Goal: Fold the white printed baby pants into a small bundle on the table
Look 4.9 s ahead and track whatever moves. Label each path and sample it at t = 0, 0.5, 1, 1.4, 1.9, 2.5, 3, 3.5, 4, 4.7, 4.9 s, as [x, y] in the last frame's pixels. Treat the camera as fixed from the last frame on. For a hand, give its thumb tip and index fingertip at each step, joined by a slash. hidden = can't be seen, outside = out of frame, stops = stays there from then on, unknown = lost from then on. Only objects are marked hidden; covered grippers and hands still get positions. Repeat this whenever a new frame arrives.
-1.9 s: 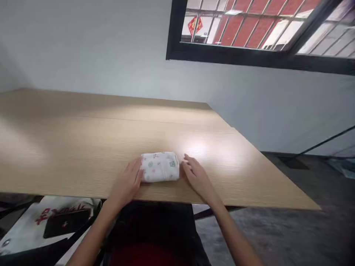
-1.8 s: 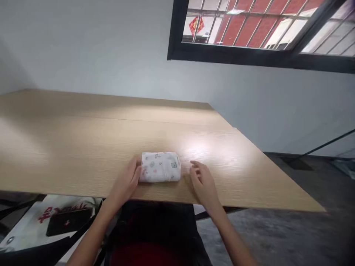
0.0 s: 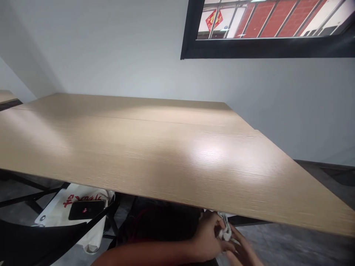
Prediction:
white printed baby pants: [224, 225] [265, 246] [189, 173] [175, 156] [173, 155] [173, 155] [175, 156] [153, 161] [175, 176] [178, 168] [178, 167]
left hand: [236, 252]/[221, 228] [226, 221]/[248, 213] [158, 128]/[160, 130] [164, 127]/[161, 126] [156, 195]/[153, 177] [221, 176]/[210, 160] [208, 198]/[213, 202] [139, 186]/[147, 178] [176, 158]/[177, 153] [169, 193]/[177, 194] [171, 191]/[173, 195]

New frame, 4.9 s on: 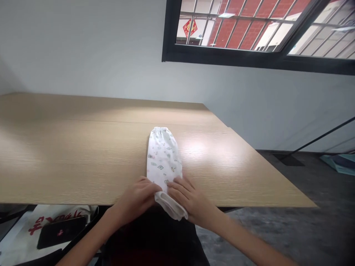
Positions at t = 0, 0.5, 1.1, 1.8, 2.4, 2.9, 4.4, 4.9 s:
white printed baby pants: [165, 170] [161, 173] [155, 174] [161, 181] [160, 175] [163, 173] [223, 233] [269, 247]
left hand: [159, 197]/[161, 200] [151, 152]/[147, 154] [163, 142]/[165, 134] [147, 180]/[149, 187] [154, 174]/[154, 161] [152, 169]/[151, 172] [222, 242]/[218, 230] [227, 218]/[224, 210]
right hand: [178, 208]/[167, 198] [167, 155]/[169, 156] [160, 189]/[152, 174] [175, 181]/[173, 185] [167, 175]/[164, 161] [171, 195]/[174, 179] unknown

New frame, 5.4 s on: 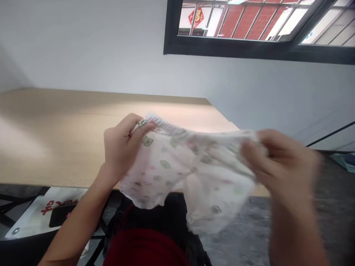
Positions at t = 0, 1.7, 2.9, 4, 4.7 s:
white printed baby pants: [189, 170] [161, 156] [141, 162] [154, 163] [154, 165]
left hand: [149, 124]/[144, 134] [208, 177]/[196, 161] [135, 180]/[141, 173] [131, 184]/[150, 177] [149, 143]/[149, 138]

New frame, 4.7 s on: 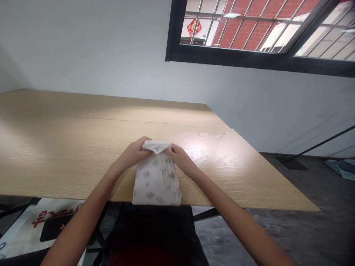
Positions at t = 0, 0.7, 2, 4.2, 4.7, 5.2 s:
white printed baby pants: [157, 174] [155, 174] [163, 170] [207, 225] [266, 244] [181, 182]
left hand: [153, 152]/[153, 146] [156, 154]/[163, 144] [152, 167]/[152, 156] [214, 230]/[199, 216] [227, 203]/[223, 196] [140, 135]/[137, 143]
right hand: [164, 151]/[164, 152] [162, 205]/[155, 172] [173, 163]/[173, 153] [231, 236]/[234, 223] unknown

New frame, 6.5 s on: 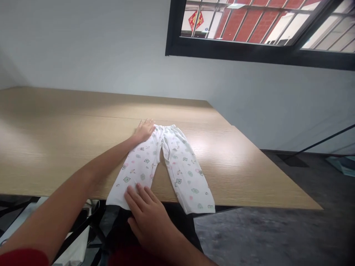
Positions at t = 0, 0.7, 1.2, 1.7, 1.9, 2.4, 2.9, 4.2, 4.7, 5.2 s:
white printed baby pants: [163, 159] [163, 159] [167, 160] [141, 161] [147, 165] [158, 167] [157, 167] [162, 189] [158, 178] [161, 179]
left hand: [155, 126]/[155, 121] [182, 133]/[183, 130] [180, 126]/[180, 125] [150, 124]/[149, 126] [151, 124]/[149, 123] [153, 127]/[151, 126] [167, 142]/[171, 134] [148, 213]/[176, 189] [169, 163]/[177, 159] [158, 183]/[165, 167]
right hand: [129, 221]/[124, 196] [201, 211]/[186, 189] [221, 204]/[212, 200] [111, 212]/[96, 195] [134, 216]/[130, 185] [171, 202]/[163, 206] [156, 188]/[150, 178] [177, 196]/[176, 198] [158, 194]/[150, 180] [180, 204]/[163, 183]

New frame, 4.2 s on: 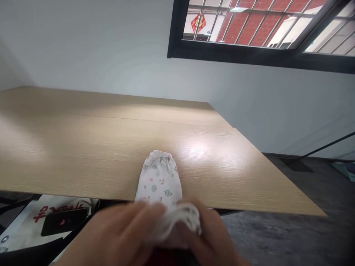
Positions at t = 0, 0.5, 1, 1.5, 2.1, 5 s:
white printed baby pants: [161, 188] [158, 179] [161, 180] [164, 184] [167, 181] [232, 254]
left hand: [147, 213]/[175, 189] [169, 165]/[177, 160] [157, 184]/[165, 168] [147, 181]/[149, 185] [164, 170]/[166, 157] outside/[249, 260]
right hand: [175, 196]/[174, 198] [157, 195]/[150, 181] [179, 205]/[163, 184] [179, 179]/[176, 182] [173, 179]/[168, 164] unknown

